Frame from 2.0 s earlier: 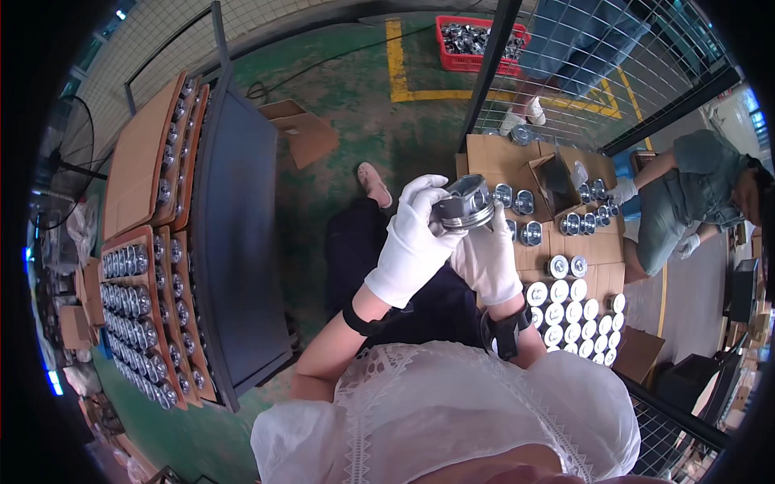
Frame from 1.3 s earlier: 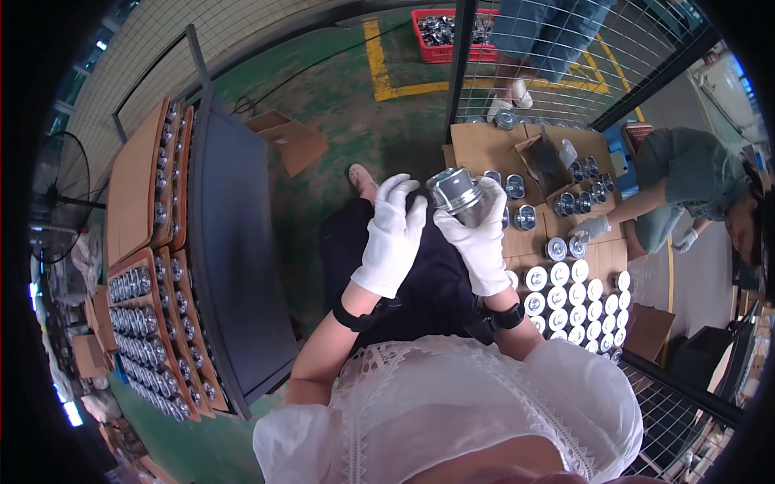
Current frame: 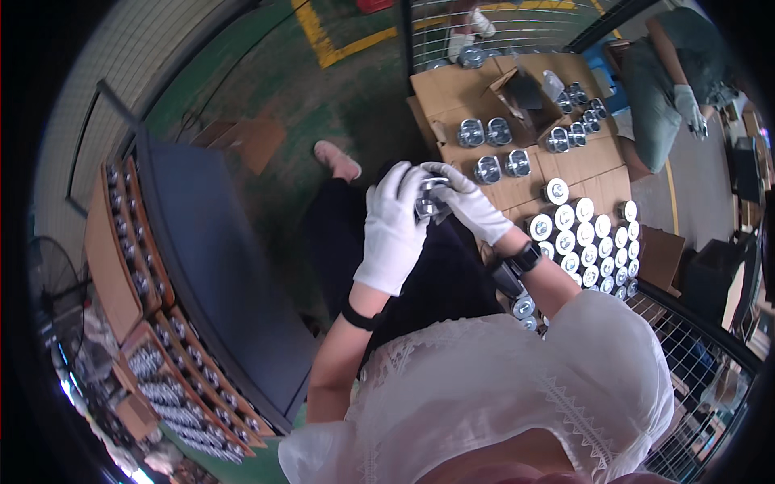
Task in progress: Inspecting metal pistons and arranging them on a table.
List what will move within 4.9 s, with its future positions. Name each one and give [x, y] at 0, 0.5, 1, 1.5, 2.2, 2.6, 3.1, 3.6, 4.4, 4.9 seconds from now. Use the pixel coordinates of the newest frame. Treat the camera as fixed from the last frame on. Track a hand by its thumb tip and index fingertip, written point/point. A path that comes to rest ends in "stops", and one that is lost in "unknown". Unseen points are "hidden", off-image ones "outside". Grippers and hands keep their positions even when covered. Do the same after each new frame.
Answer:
silver metal piston: [432, 198] [468, 93] stops
silver metal piston: [471, 57] [471, 57] [470, 56] [466, 59] [362, 214] [366, 266] [361, 207] [384, 231] [392, 232] [377, 230]
left hand: [421, 210]/[418, 172] [383, 205]/[369, 187] [372, 195]/[359, 179] [366, 201]/[351, 185] [396, 225]/[351, 173] [394, 235]/[371, 186] [348, 198]/[350, 176] [403, 223]/[377, 190] [393, 220]/[373, 184] [415, 209]/[376, 178]
right hand: [436, 186]/[426, 168] [463, 103]/[469, 108] [471, 67]/[470, 68] [487, 66]/[477, 69] [409, 181]/[413, 186] [411, 218]/[411, 196] [435, 172]/[417, 181] [420, 180]/[369, 187] [457, 163]/[391, 172] [427, 190]/[420, 162]

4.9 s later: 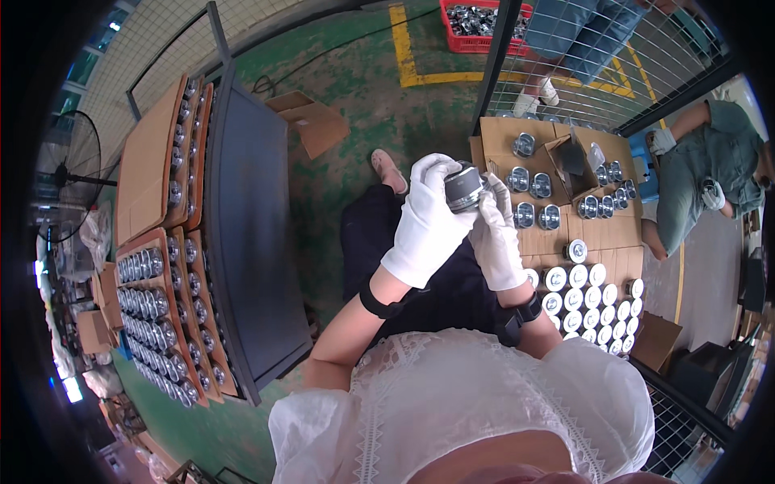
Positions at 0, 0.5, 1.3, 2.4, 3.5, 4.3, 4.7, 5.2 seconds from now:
silver metal piston: [463, 188] [462, 186] [473, 184] [512, 178] [478, 202] [469, 203] [506, 220] [518, 219]
left hand: [473, 206]/[455, 168] [466, 205]/[448, 172] [457, 210]/[444, 172] [413, 233]/[399, 200] [462, 225]/[463, 177] [443, 206]/[452, 172] [482, 247]/[497, 212] [460, 210]/[479, 186]
right hand: [485, 195]/[484, 175] [498, 180]/[444, 178] [489, 186]/[471, 169] [484, 191]/[530, 176] [501, 193]/[495, 181] [458, 219]/[485, 186] [515, 193]/[480, 177] [548, 189]/[519, 173]

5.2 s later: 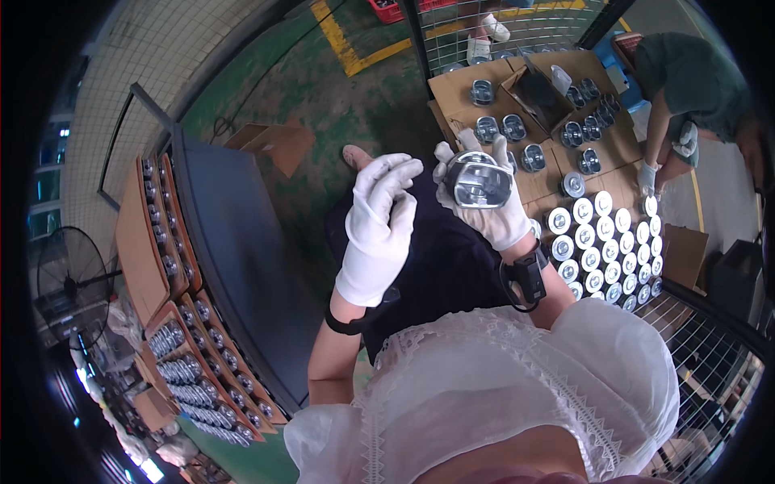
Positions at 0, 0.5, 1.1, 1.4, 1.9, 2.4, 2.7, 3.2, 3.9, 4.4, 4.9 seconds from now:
silver metal piston: [480, 183] [480, 171] [478, 195] [464, 192] [434, 184] [334, 304] [343, 357] [293, 329] [164, 379] [153, 343] [149, 346]
silver metal piston: [510, 162] [510, 162] [504, 167] [504, 176] [415, 149] [292, 304] [307, 371] [263, 333] [154, 388] [146, 352] [146, 350]
silver metal piston: [533, 157] [533, 157] [533, 157] [534, 162] [479, 158] [429, 166] [397, 172] [341, 185] [183, 239] [140, 269] [118, 337]
silver metal piston: [487, 128] [487, 128] [487, 128] [487, 128] [487, 128] [473, 130] [469, 131] [326, 156] [168, 217] [128, 251] [109, 329]
left hand: [406, 198]/[414, 168] [463, 170]/[480, 145] [484, 180]/[494, 174] [492, 190]/[502, 180] [424, 180]/[427, 170] [323, 308]/[317, 301] [335, 362]/[331, 356] [287, 335]/[286, 330] [164, 384]/[170, 385] [152, 345]/[154, 346] [146, 342]/[148, 343]
right hand: [504, 137]/[463, 132] [513, 146]/[478, 138] [519, 173]/[527, 175] [539, 164]/[544, 160] [487, 159]/[490, 153] [468, 139]/[469, 131] [458, 127]/[464, 127] [349, 166]/[341, 161] [192, 218]/[188, 217] [142, 253]/[139, 252] [118, 324]/[117, 329]

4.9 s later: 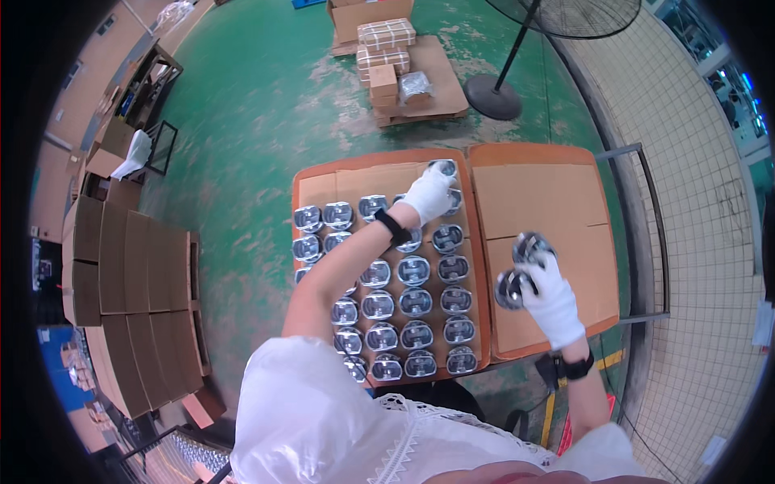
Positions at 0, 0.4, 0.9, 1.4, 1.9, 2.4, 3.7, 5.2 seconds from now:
silver metal piston: [512, 289] [411, 186] [408, 176] stops
silver metal piston: [533, 250] [418, 151] [410, 147] [376, 175] stops
left hand: [456, 190]/[451, 177] [349, 202]/[348, 184] [291, 282]/[284, 270] [283, 312]/[279, 301] [302, 332]/[295, 321] [432, 435]/[424, 429] [328, 408]/[323, 410] [460, 393]/[455, 384]
right hand: [524, 283]/[520, 269] [421, 182]/[415, 173] [411, 170]/[405, 161] [378, 197]/[373, 190] [512, 280]/[502, 262] [487, 427]/[487, 416] [451, 298]/[441, 272] [377, 475]/[372, 473]

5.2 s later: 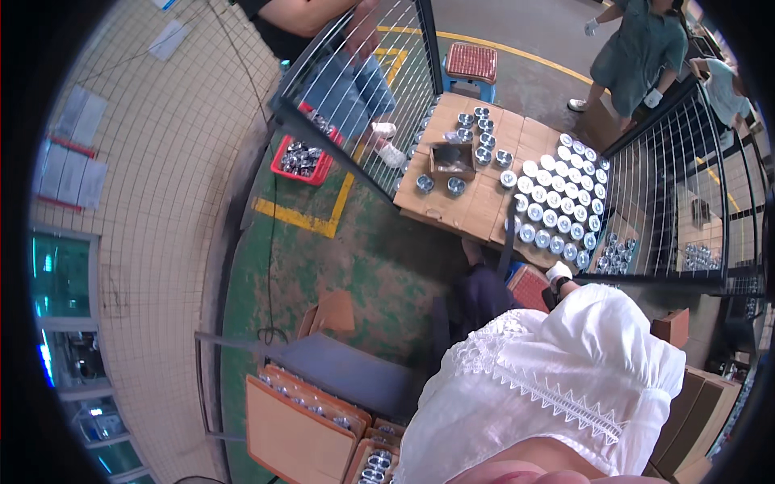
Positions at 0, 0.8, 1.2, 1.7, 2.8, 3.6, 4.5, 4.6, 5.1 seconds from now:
silver metal piston: [424, 184] [424, 184] [424, 184] [434, 202] [346, 464] outside outside stops
silver metal piston: [455, 186] [456, 191] [424, 210] [428, 222] [364, 444] outside outside stops
left hand: [406, 369]/[408, 375] [411, 383]/[407, 394] [414, 402]/[413, 412] [425, 404]/[422, 408] [501, 367]/[508, 361] [511, 351]/[513, 337] [514, 365]/[517, 354] [516, 373]/[519, 362] [478, 434]/[486, 431]
right hand: [545, 271]/[549, 269] [459, 194]/[458, 196] [431, 210]/[430, 208] [431, 222]/[431, 211] [354, 435]/[352, 447] outside outside outside [367, 459]/[362, 458]

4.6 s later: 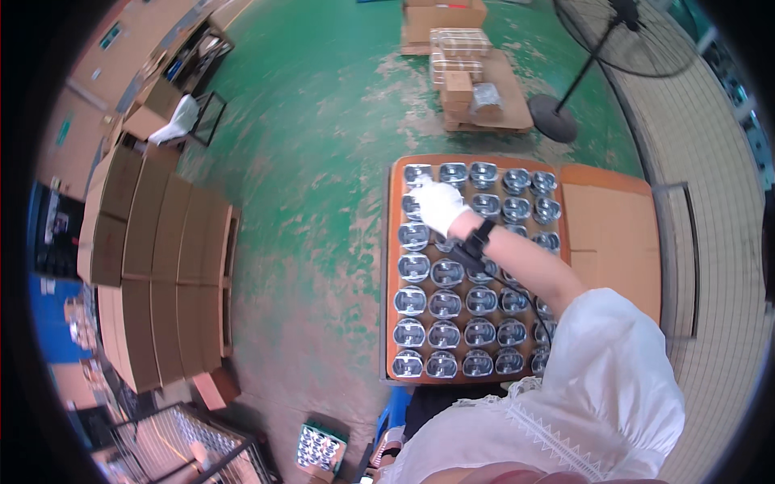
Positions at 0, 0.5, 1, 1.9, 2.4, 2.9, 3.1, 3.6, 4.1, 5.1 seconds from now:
silver metal piston: outside outside outside outside outside outside outside [546, 483] [531, 460] [569, 334]
silver metal piston: outside outside outside outside outside outside outside outside [533, 456] [577, 308]
silver metal piston: outside outside outside outside outside outside outside outside [541, 475] [585, 332]
silver metal piston: hidden hidden hidden hidden hidden outside outside outside [558, 472] [597, 308]
left hand: [400, 416]/[402, 427] [406, 338]/[398, 342] [501, 372]/[496, 367] [504, 468]/[507, 463] outside outside outside [549, 479]/[552, 473] [533, 453]/[525, 446] [568, 322]/[564, 316]
right hand: [425, 205]/[423, 201] [565, 408]/[567, 396] outside outside outside outside outside outside [548, 473]/[551, 467] [587, 319]/[586, 313]

